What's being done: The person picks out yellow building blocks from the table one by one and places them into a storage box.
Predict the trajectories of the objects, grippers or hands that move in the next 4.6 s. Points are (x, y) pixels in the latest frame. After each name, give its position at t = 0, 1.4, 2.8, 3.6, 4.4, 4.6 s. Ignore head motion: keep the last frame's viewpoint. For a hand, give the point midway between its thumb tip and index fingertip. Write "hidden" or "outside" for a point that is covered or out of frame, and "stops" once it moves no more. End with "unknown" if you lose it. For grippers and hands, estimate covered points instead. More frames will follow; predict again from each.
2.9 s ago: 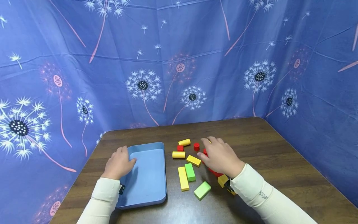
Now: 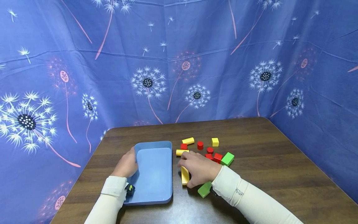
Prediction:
long yellow rectangular block: (185, 175) (161, 178) stops
right hand: (186, 178) (162, 183) (162, 187) (162, 175) (179, 158) (186, 156)

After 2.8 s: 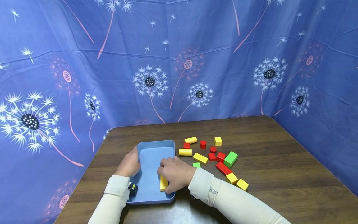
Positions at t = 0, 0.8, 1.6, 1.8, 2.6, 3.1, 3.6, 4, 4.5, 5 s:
short yellow rectangular block: (200, 158) (200, 158) (200, 158) (200, 158) (200, 158) (198, 156) (198, 156) (198, 156) (196, 155) (194, 154)
right hand: (165, 186) (165, 174) (182, 158) (189, 155) (201, 154) (204, 157) (203, 159) (203, 159) (201, 158) (197, 157)

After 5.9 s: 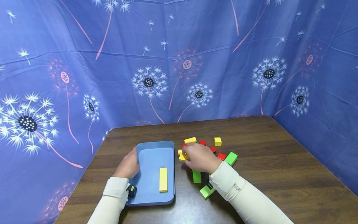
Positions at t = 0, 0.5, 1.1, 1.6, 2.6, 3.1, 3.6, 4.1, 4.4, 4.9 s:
short yellow rectangular block: (184, 157) (179, 159) (176, 160) (170, 162) (161, 167) (159, 168) (159, 167) (158, 167) (158, 167) (160, 164)
right hand: (188, 159) (182, 161) (178, 162) (174, 165) (165, 168) (163, 169) (163, 168) (163, 167) stops

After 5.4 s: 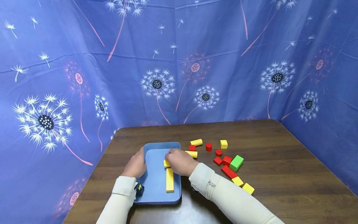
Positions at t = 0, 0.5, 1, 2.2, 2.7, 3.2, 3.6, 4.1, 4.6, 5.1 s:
yellow cylinder block: (192, 154) (192, 154) (192, 154) hidden hidden hidden (186, 155) (186, 155) (186, 157) (185, 158)
right hand: (172, 164) (173, 164) (174, 165) (176, 157) (183, 153) (187, 153) (189, 153) (191, 154) (191, 156) (191, 158)

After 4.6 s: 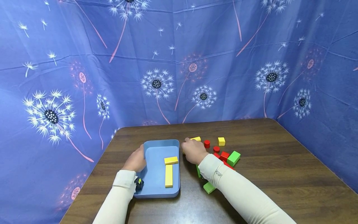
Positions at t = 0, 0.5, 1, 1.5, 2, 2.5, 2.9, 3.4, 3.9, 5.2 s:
yellow cylinder block: (184, 153) (184, 154) (184, 156) (182, 154) (182, 153) (181, 153) (180, 152) (177, 152) (173, 155) (172, 171)
right hand: (190, 152) (190, 154) (190, 157) (189, 156) (186, 155) (185, 154) (184, 153) (181, 155) (177, 159) (172, 165)

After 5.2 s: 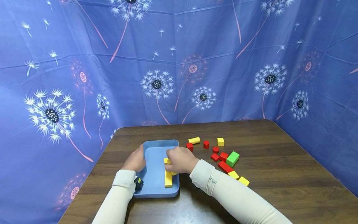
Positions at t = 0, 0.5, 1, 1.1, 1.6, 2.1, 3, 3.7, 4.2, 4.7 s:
right hand: (172, 165) (173, 168) (175, 168) (175, 168) (174, 167) (173, 167) (176, 166) (180, 157) (184, 150) (186, 148)

